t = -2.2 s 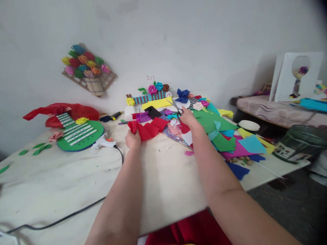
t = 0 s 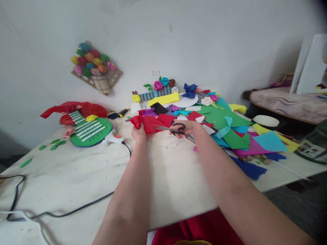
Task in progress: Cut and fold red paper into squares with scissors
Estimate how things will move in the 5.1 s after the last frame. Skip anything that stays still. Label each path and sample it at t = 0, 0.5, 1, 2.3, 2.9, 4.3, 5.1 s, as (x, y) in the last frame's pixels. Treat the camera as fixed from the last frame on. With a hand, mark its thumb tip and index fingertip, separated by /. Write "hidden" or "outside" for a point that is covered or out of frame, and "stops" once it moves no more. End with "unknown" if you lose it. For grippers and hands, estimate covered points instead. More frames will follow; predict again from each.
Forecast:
black-handled scissors: (171, 129) (163, 131) (158, 131) stops
right hand: (170, 129)/(170, 135) (161, 129)/(162, 137) (155, 129)/(157, 136) (156, 128)/(156, 135) (154, 130)/(156, 136) (154, 135)/(157, 136) (153, 133)/(157, 136)

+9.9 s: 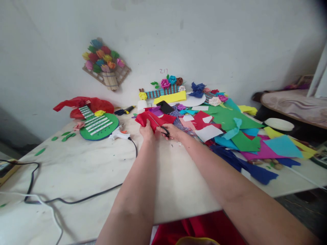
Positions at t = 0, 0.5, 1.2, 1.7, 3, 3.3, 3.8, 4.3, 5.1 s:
right hand: (157, 130)/(160, 132) (156, 131)/(159, 132) (157, 128)/(160, 132) stops

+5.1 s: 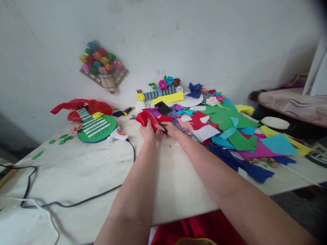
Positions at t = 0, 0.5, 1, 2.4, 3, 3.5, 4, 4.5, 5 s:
left hand: (149, 119)/(148, 121) (148, 119)/(148, 121) (150, 119)/(150, 121) (152, 119)/(151, 121) (153, 119)/(152, 121) (154, 119)/(153, 121) stops
right hand: (155, 126)/(159, 129) (154, 127)/(158, 130) (156, 126)/(160, 130) (155, 125)/(160, 128) (158, 123)/(162, 129) (158, 122)/(161, 127) (157, 123)/(160, 127) (158, 122)/(162, 127) (159, 120)/(162, 126)

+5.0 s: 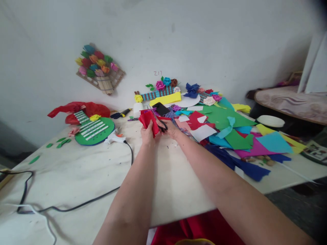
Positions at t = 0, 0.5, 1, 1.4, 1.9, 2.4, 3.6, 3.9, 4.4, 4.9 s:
red paper sheet: (149, 120) (149, 120) (149, 120) (149, 123) (151, 124) (152, 124) (154, 123) (154, 122) (156, 123) (161, 122)
black-handled scissors: (159, 122) (159, 122) (159, 123) (162, 122) (170, 117) (176, 122) (186, 126) stops
left hand: (153, 120)/(151, 122) (153, 120)/(151, 122) (153, 120)/(151, 122) (150, 120)/(150, 121) (145, 121)/(145, 121) (149, 121)/(149, 120) (151, 122)/(148, 124) (150, 123)/(148, 126) (151, 123)/(150, 126) (155, 123)/(153, 123)
right hand: (156, 121)/(159, 127) (156, 121)/(160, 127) (155, 122)/(159, 127) (160, 118)/(156, 125) (169, 122)/(174, 122) (177, 127)/(181, 122) (162, 120)/(167, 125) (163, 121)/(168, 125) (164, 122)/(170, 126) (165, 120)/(171, 125)

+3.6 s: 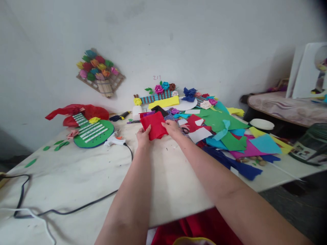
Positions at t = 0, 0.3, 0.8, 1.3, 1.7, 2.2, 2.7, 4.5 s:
red paper sheet: (154, 126) (154, 125) (156, 126) (160, 125) (161, 124) (157, 125) (157, 126) (161, 126)
left hand: (151, 125)/(148, 127) (149, 125)/(148, 128) (151, 126)/(149, 128) (155, 125)/(153, 125) (156, 126)/(154, 125) (152, 126)/(151, 127) (152, 126)/(151, 126) (156, 134)/(156, 131)

